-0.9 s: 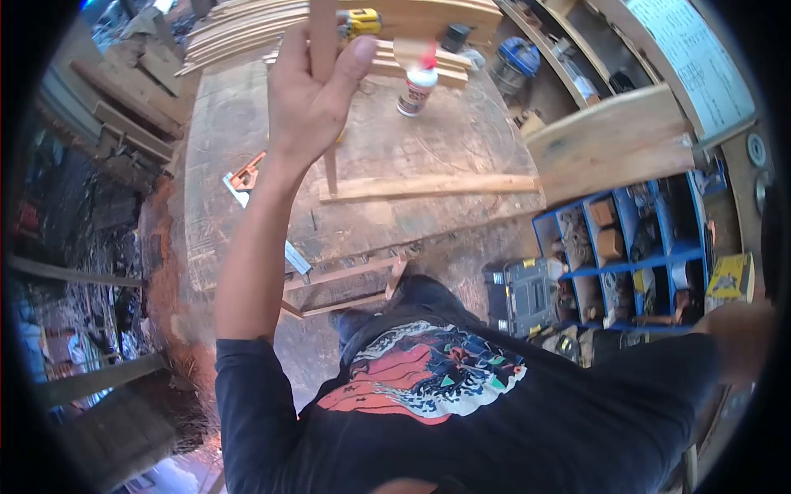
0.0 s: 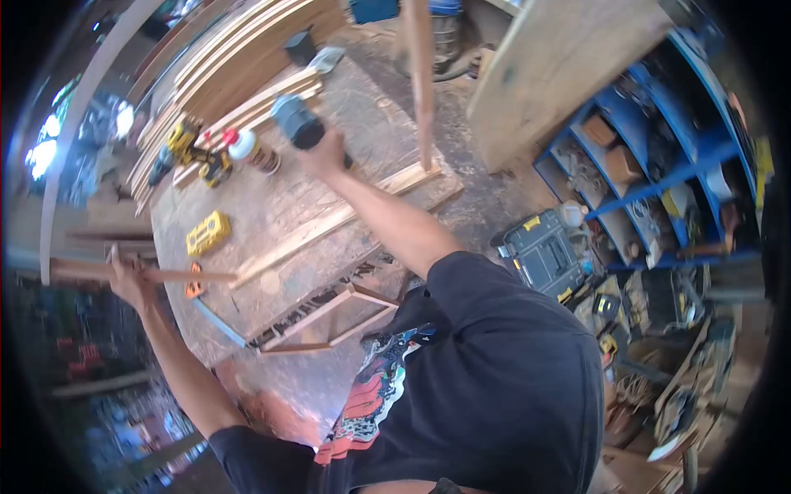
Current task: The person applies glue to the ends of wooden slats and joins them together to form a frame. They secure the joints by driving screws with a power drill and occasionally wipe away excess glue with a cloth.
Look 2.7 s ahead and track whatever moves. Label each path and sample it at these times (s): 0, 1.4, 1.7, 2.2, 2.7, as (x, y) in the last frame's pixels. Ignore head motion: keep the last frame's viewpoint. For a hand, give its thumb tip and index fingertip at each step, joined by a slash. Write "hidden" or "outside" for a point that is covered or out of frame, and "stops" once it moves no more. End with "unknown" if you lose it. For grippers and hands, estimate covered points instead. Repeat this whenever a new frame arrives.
large rectangular wooden frame: (328, 224) (364, 331) (314, 305) (330, 283) (340, 269)
teal and black cordless drill: (300, 123) (330, 109) stops
left hand: (115, 248)/(117, 246) (323, 356)/(325, 361) (428, 408)/(425, 414) (426, 421)/(425, 427) (404, 419)/(401, 426)
right hand: (291, 138)/(302, 119) (277, 285)/(280, 263) (333, 299)/(336, 286) (343, 276)/(344, 270) (348, 266)/(342, 263)

